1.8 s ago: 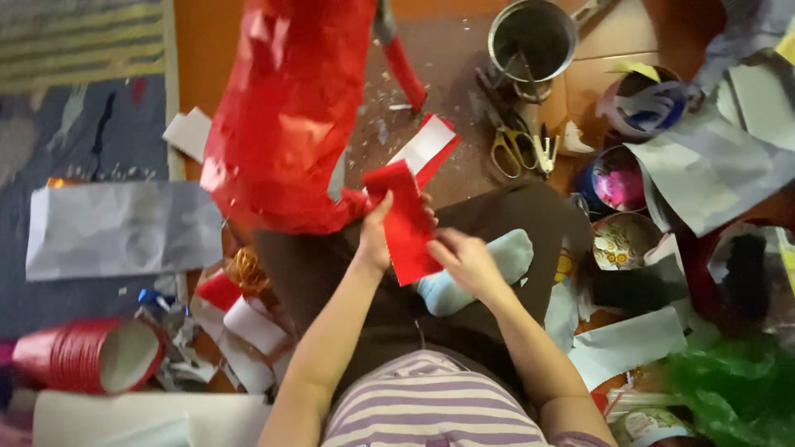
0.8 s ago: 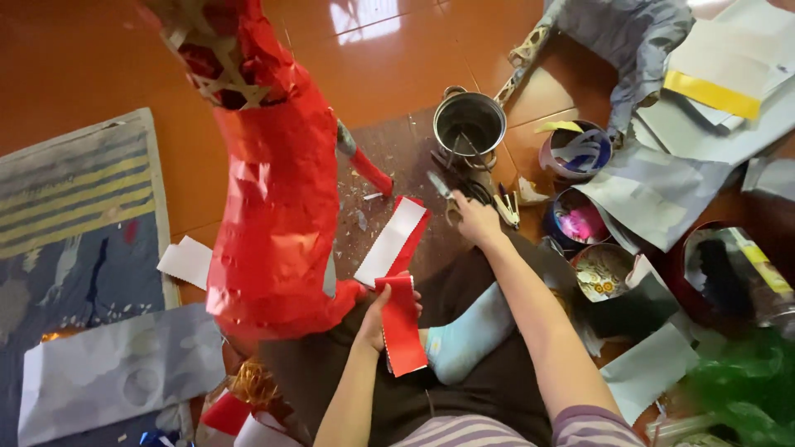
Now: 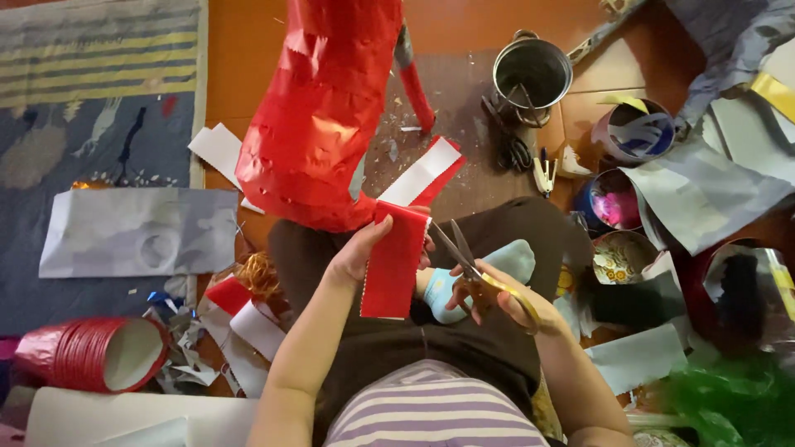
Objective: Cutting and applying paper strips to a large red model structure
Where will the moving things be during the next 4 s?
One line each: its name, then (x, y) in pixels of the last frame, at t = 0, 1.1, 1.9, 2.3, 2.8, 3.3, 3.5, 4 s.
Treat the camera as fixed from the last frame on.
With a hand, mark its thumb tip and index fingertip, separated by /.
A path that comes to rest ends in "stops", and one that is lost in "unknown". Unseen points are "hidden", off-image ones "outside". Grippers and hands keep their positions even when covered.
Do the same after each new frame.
gold-handled scissors: (478, 273) (469, 271) (424, 278) (431, 300) (482, 284) (470, 276) (466, 275) (448, 279)
bunch of red paper strips with white backs: (394, 262) (404, 282) (423, 227) (411, 242) (410, 252) (415, 256) (413, 256) (404, 242)
left hand: (392, 220)/(423, 213) (437, 259)/(445, 264) (400, 230)/(437, 236) (425, 234)/(424, 223) (428, 239)/(432, 238) (420, 255)/(423, 261) (422, 253)/(425, 261) (411, 217)/(419, 228)
right hand: (510, 296)/(451, 275) (467, 288)/(457, 289) (430, 288)/(430, 261) (434, 324)/(434, 287) (501, 312)/(454, 284) (495, 289)/(448, 286) (474, 282)/(450, 288) (447, 293)/(457, 273)

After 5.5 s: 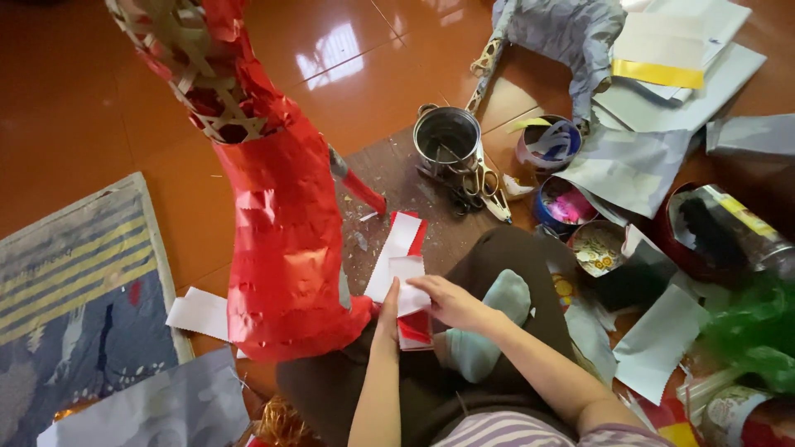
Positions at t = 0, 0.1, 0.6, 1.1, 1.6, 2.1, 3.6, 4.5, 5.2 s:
bunch of red paper strips with white backs: (412, 304) (415, 311) (416, 314) (419, 301) (445, 249) (446, 225) stops
red paper strip with white back: hidden hidden hidden hidden hidden (437, 231) (415, 239) (405, 243) (403, 244)
thin glue stick: hidden hidden hidden hidden (446, 142) (446, 142) (449, 159) (443, 181) (409, 232)
left hand: (399, 272)/(419, 279) (401, 268)/(404, 278) (395, 275)/(434, 286) (417, 282)/(418, 279) (432, 266)/(428, 258) (425, 255)/(424, 248) (411, 251)/(406, 248) (405, 257)/(393, 253) (412, 247)/(403, 246)
right hand: (428, 313)/(407, 282) (433, 301)/(415, 286) (424, 298)/(419, 287) (428, 277)/(425, 258) (457, 197)/(469, 179) (446, 182)/(446, 148) (463, 175)/(458, 167) (470, 218)/(462, 212) (444, 241)/(432, 238)

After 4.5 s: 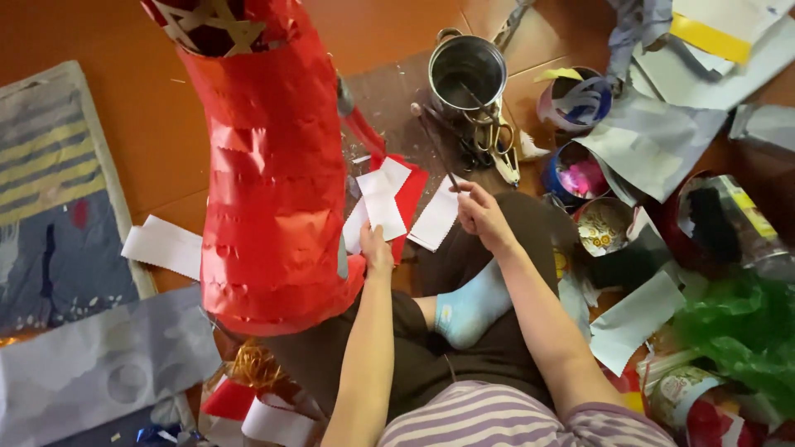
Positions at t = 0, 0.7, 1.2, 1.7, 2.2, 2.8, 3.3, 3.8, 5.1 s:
red paper strip with white back: (381, 205) (380, 209) (391, 214) (384, 203) (384, 211) (384, 210) (388, 213) (386, 212) (364, 276)
thin glue stick: (436, 149) (389, 199) (384, 192) (419, 230) (399, 206) (392, 202) (385, 198) hidden hidden
left hand: (380, 221)/(368, 213) (390, 215)/(380, 211) (392, 221)/(386, 223) (379, 216)/(379, 221) (383, 221)/(384, 225) (387, 221)/(384, 226) (389, 222)/(385, 227) (389, 225)/(386, 230) (359, 286)/(351, 280)
right hand: (459, 198)/(452, 189) (426, 215)/(413, 209) (420, 216)/(405, 206) (451, 256)/(441, 249) (437, 229)/(422, 219) (420, 216)/(410, 210) (403, 214)/(398, 210) (427, 220)/(414, 210) (386, 275)/(379, 269)

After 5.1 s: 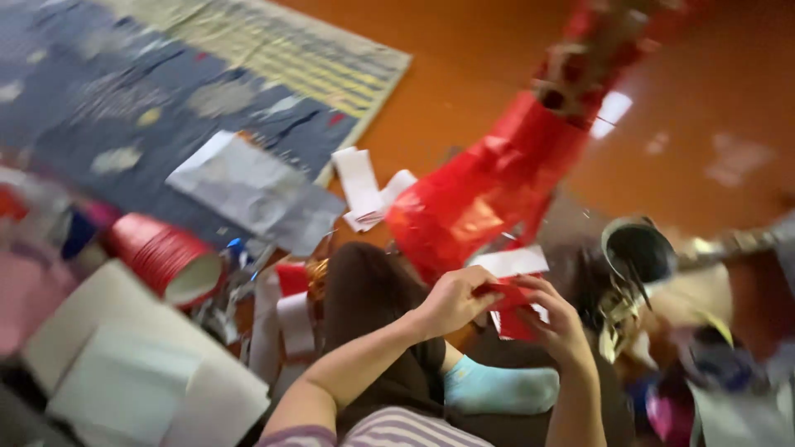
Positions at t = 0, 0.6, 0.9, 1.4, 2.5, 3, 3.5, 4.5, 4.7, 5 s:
red paper strip with white back: (504, 296) (519, 232) (522, 190) (541, 131) (540, 138) (526, 137) (537, 131) (563, 118) (541, 119) (551, 115)
left hand: (500, 296)/(499, 289) (477, 214)/(481, 202) (500, 148)/(504, 144) (526, 66)/(535, 76) (542, 81)/(557, 64) (529, 70)/(542, 83) (556, 49)/(575, 61) (612, 40)/(621, 31) (547, 50)/(556, 35) (507, 147)/(520, 140)
right hand: (516, 310)/(513, 302) (565, 244)/(567, 246) (594, 188)/(586, 190) (619, 117)/(606, 135) (615, 120)/(630, 92) (592, 116)/(605, 89) (614, 118)/(641, 90) (621, 143)/(636, 117) (613, 151)/(625, 124) (568, 254)/(575, 236)

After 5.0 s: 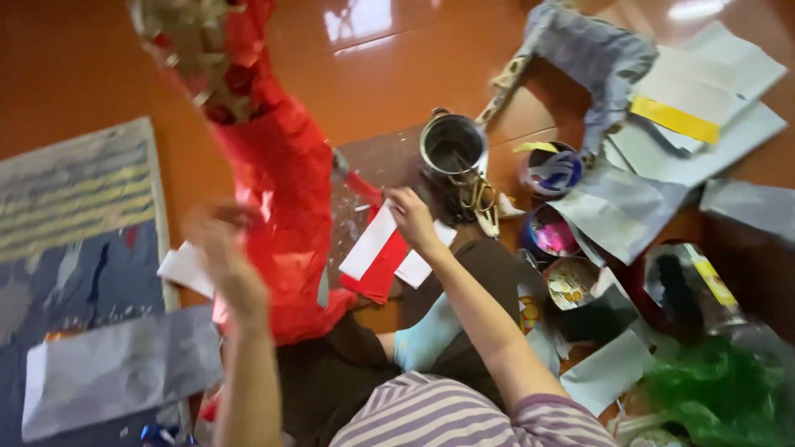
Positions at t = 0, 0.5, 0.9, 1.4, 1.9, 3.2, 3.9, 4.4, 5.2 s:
thin glue stick: hidden (438, 175) (438, 175) (456, 151) (446, 179) (409, 271) (433, 281) (386, 254) (403, 244)
left hand: (224, 227)/(235, 204) (402, 294)/(402, 288) (411, 263)/(398, 262) (407, 259)/(405, 260) (415, 261)/(409, 255) (391, 275)/(386, 266) (382, 270)/(385, 272) (397, 282)/(395, 279) (398, 294)/(393, 280)
right hand: (392, 209)/(385, 193) (426, 261)/(425, 262) (438, 238)/(433, 242) (450, 176)/(450, 169) (450, 201)/(455, 191) (419, 277)/(407, 267) (462, 298)/(449, 290) (412, 271)/(400, 263) (430, 263)/(419, 251)

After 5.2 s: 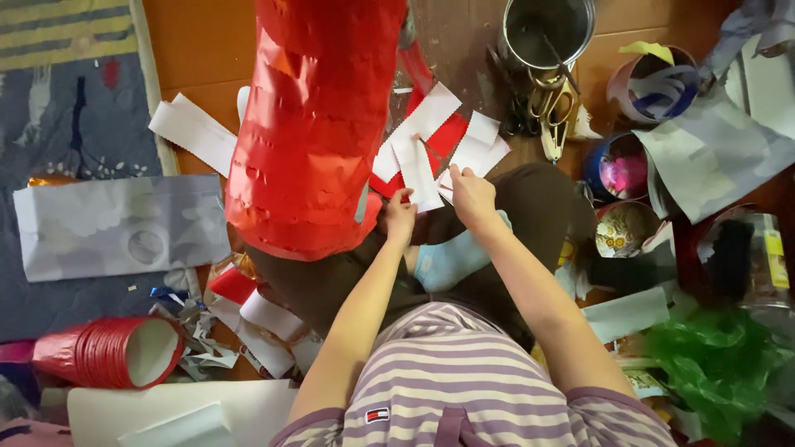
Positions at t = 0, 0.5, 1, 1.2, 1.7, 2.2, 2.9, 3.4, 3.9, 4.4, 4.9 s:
red paper strip with white back: (417, 174) (417, 176) (423, 180) (439, 191) (443, 181) (339, 144) outside outside outside outside outside
thin glue stick: (435, 154) (422, 159) (471, 136) (507, 95) hidden hidden hidden hidden hidden hidden hidden
long white paper strip with serrated edges: (420, 124) (432, 121) (406, 138) stops
left hand: (415, 208)/(413, 191) (413, 199)/(414, 192) (413, 204)/(422, 187) (424, 209)/(430, 188) (437, 200)/(430, 158) (367, 169)/(341, 134) outside outside outside outside outside
right hand: (463, 185)/(453, 168) (450, 195)/(439, 184) (493, 163)/(479, 144) (529, 121)/(525, 107) (438, 164)/(422, 160) (355, 155)/(358, 146) outside outside outside outside outside

